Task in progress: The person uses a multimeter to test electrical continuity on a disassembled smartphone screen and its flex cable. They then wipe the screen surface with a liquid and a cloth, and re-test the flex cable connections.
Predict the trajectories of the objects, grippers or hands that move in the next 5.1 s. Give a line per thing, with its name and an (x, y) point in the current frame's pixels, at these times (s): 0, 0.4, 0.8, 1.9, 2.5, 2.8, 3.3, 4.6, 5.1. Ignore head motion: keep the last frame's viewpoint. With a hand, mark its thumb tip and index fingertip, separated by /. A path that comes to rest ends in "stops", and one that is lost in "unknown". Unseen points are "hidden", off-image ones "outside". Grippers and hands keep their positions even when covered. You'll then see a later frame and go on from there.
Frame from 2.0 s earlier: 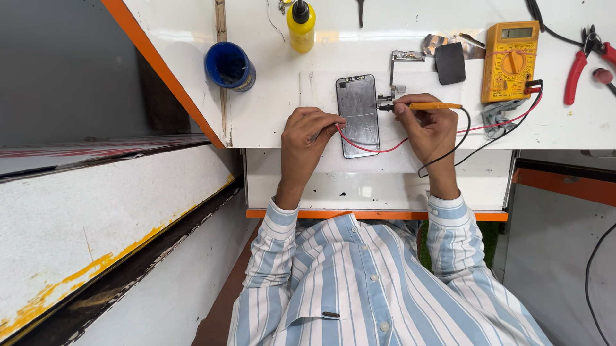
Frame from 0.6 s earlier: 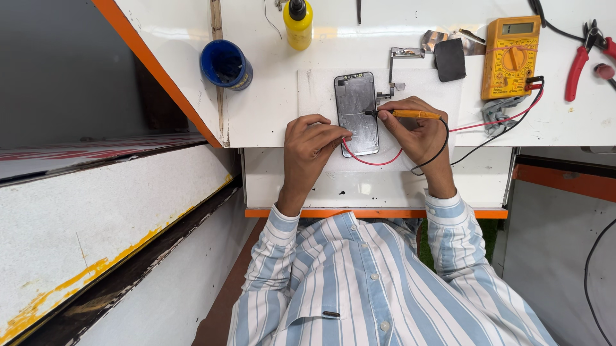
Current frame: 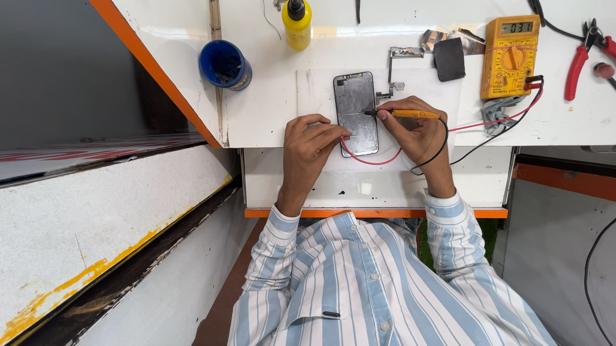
yellow multimeter probe with black lead: (406, 113) (407, 114) (412, 110) (420, 111) (413, 111) (409, 118) (409, 118) (396, 123) (396, 121)
right hand: (380, 114)/(382, 108) (380, 114)/(383, 108) (387, 108)/(389, 104) (391, 109)/(394, 109) (387, 111)/(391, 113) (385, 118)/(387, 117) (382, 120)/(385, 118) (372, 121)/(373, 111) (374, 115)/(375, 104)

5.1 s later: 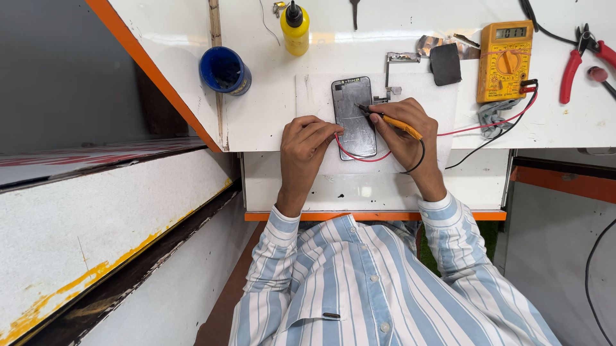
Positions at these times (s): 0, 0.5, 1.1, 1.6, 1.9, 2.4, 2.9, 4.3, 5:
yellow multimeter probe with black lead: (394, 123) (401, 119) (395, 121) (412, 125) (399, 126) (399, 126) (393, 129) (402, 125) (387, 176)
red multimeter lead: (390, 153) (394, 151) (390, 152) (393, 145) (396, 141) (398, 140) (397, 141) (401, 139) (414, 139)
left hand: (337, 136)/(339, 127) (336, 137)/(340, 128) (337, 137)/(339, 129) (337, 115)/(339, 107) stops
right hand: (371, 118)/(373, 107) (375, 114)/(377, 104) (373, 114)/(375, 103) (385, 119)/(386, 119) (375, 122)/(376, 121) (374, 123)/(376, 121) (367, 128)/(370, 123) (377, 125)/(381, 124) (369, 167)/(370, 162)

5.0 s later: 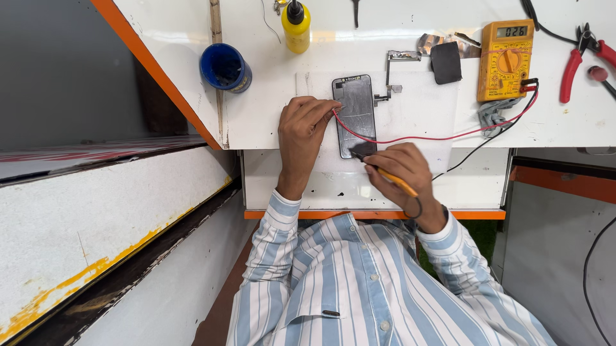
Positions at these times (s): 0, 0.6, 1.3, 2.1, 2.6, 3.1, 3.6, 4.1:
yellow multimeter probe with black lead: (387, 175) (376, 181) (388, 182) (393, 182) (388, 180) (374, 177) (391, 164) (370, 155)
right hand: (369, 165)/(370, 160) (357, 170)/(358, 162) (370, 169)/(372, 162) (376, 169)/(380, 162) (371, 166)/(376, 159) (356, 164)/(360, 155) (374, 148)/(380, 142) (353, 139)/(358, 130)

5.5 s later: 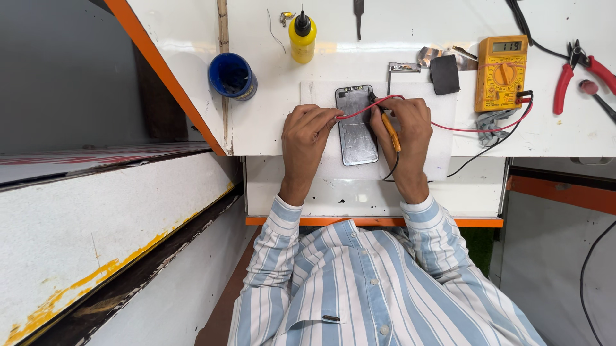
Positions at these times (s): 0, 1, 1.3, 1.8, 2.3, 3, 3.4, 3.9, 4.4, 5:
yellow multimeter probe with black lead: (387, 124) (457, 138) (462, 106) (438, 111) (426, 97) (408, 99) stops
red multimeter lead: (433, 124) (416, 117) (418, 134) (416, 132) (410, 131) (396, 130) stops
left hand: (338, 121)/(339, 112) (329, 131)/(325, 125) (337, 170)/(335, 163) (334, 163)/(334, 157) stops
right hand: (372, 111)/(379, 105) (438, 121)/(441, 112) (445, 97)/(442, 93) (415, 105)/(413, 104) (401, 92)/(400, 90) (386, 92)/(386, 87) stops

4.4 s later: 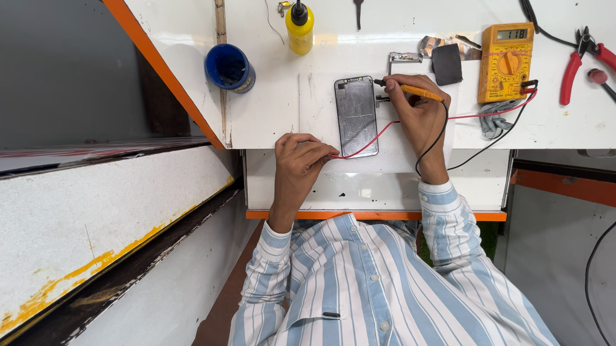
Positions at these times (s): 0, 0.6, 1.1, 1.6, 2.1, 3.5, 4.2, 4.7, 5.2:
yellow multimeter probe with black lead: (411, 90) (412, 90) (410, 91) (411, 91) (412, 91) (425, 95) (472, 172) (567, 185) (462, 99)
red multimeter lead: (398, 122) (397, 122) (396, 122) (397, 122) (397, 123) (402, 124) (444, 131) (537, 147) (525, 147)
left hand: (333, 158)/(335, 151) (333, 157)/(335, 151) (332, 157)/(334, 151) (332, 157)/(334, 151) (332, 157)/(334, 151) (337, 157)/(337, 149) (443, 192)/(438, 181) (359, 152)/(363, 145) (364, 172)/(352, 133)
right hand: (389, 83)/(389, 78) (389, 83)/(390, 78) (388, 84)/(388, 79) (389, 84)/(389, 79) (388, 84)/(388, 79) (402, 83)/(402, 75) (451, 162)/(454, 149) (569, 178)/(587, 155) (495, 87)/(495, 53)

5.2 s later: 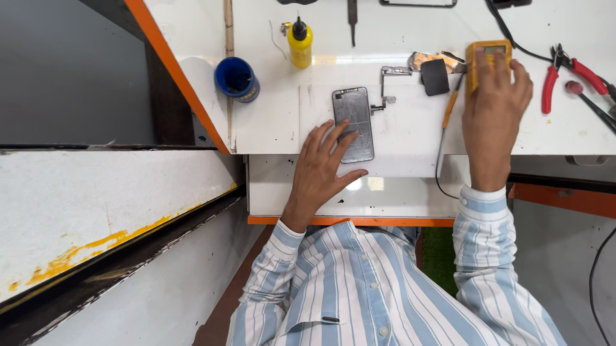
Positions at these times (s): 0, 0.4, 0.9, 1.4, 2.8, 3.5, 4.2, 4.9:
smartphone screen panel: (353, 125) (356, 124) (352, 113) (347, 96) stops
phone flex cable: (383, 86) (383, 86) (387, 84) (398, 113) (364, 150) (363, 155) (375, 132) (381, 131)
left hand: (365, 172)/(354, 134) (361, 166)/(357, 142) (350, 156)/(351, 139) (355, 181)/(368, 147) (379, 160)/(381, 155) (381, 162)/(380, 158) (340, 131)/(329, 122) (356, 124)/(329, 97)
right hand: (483, 91)/(481, 59) (390, 128)/(393, 116) (385, 112)/(386, 100) (407, 134)/(408, 125) (392, 173)/(405, 165) (391, 157)/(394, 157) (394, 140)/(396, 139) (424, 86)/(445, 67)

